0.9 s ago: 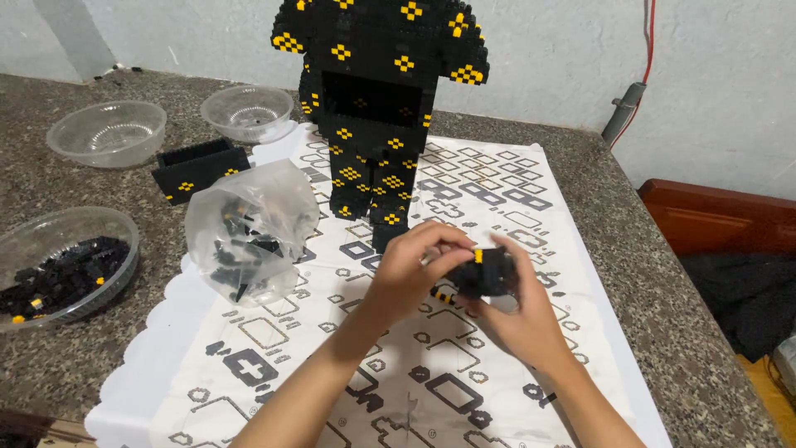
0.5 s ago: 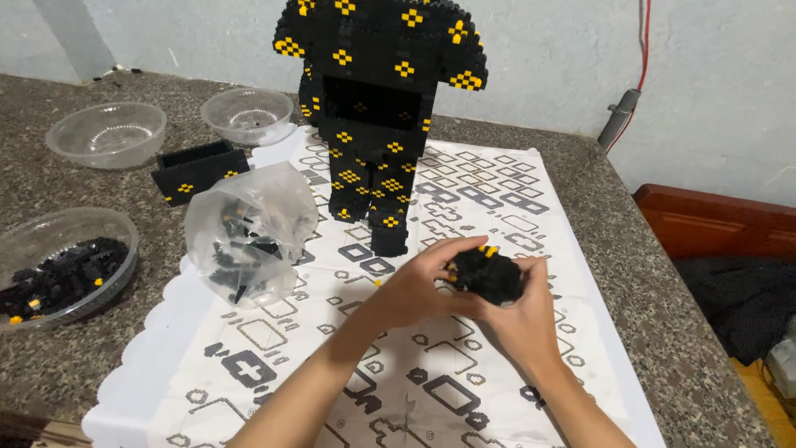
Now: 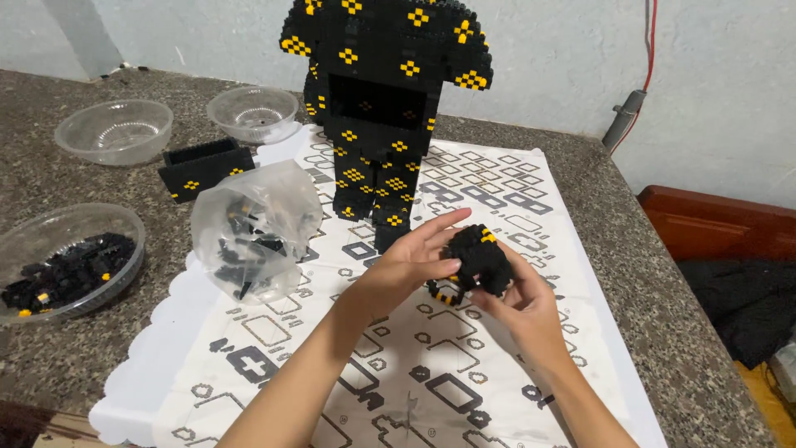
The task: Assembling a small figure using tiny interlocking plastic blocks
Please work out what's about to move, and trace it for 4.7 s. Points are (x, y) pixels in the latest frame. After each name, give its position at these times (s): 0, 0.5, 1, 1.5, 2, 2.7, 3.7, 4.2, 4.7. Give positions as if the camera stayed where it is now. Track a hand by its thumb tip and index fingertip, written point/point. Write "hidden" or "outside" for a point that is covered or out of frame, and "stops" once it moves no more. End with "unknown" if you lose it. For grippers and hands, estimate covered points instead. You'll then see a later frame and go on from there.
black block assembly with yellow edge: (478, 260) (478, 260) (494, 254) (507, 255) stops
black block assembly with yellow flower pattern: (393, 229) (390, 227) (388, 225) (420, 221) (398, 224) (393, 234) (380, 238) stops
left hand: (455, 265)/(471, 214) (440, 229)/(454, 216) (405, 237)/(387, 205) (451, 277)/(445, 261) (433, 254)/(432, 248) (379, 217)/(398, 207) (384, 222)/(365, 199) (409, 217)/(414, 206) (470, 290)/(469, 271)
right hand: (470, 298)/(485, 242) (476, 283)/(482, 249) (493, 266)/(499, 249) (506, 257)/(508, 249) (511, 254)/(514, 248) (510, 256)/(513, 252) (510, 256)/(514, 251) (504, 261)/(514, 247) (502, 265)/(520, 243)

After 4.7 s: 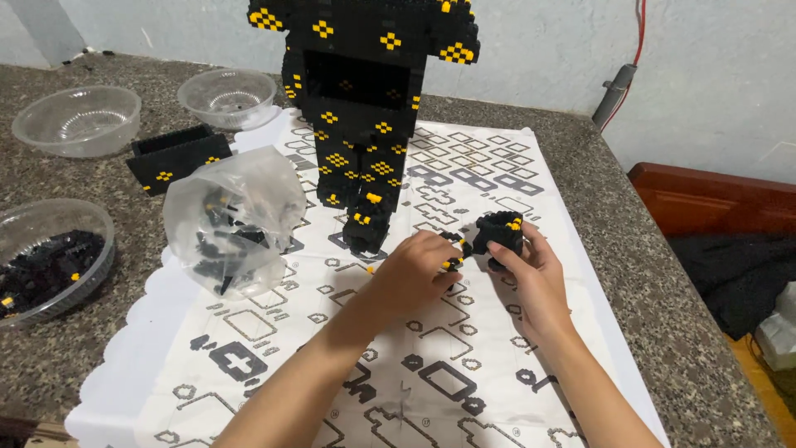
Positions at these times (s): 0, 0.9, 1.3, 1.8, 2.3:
black and yellow striped block ring: (442, 268) hidden hidden hidden (396, 298)
small black and yellow block ring: (453, 244) (453, 244) (456, 268) (453, 229) (462, 231)
left hand: (461, 275)/(459, 255) (415, 261)/(449, 244) (444, 277)/(447, 270) (462, 239)/(458, 234) (472, 254)/(469, 205)
right hand: (493, 249)/(511, 225) (494, 253)/(515, 226) (496, 254)/(514, 228) (493, 250)/(508, 219) (467, 268)/(502, 220)

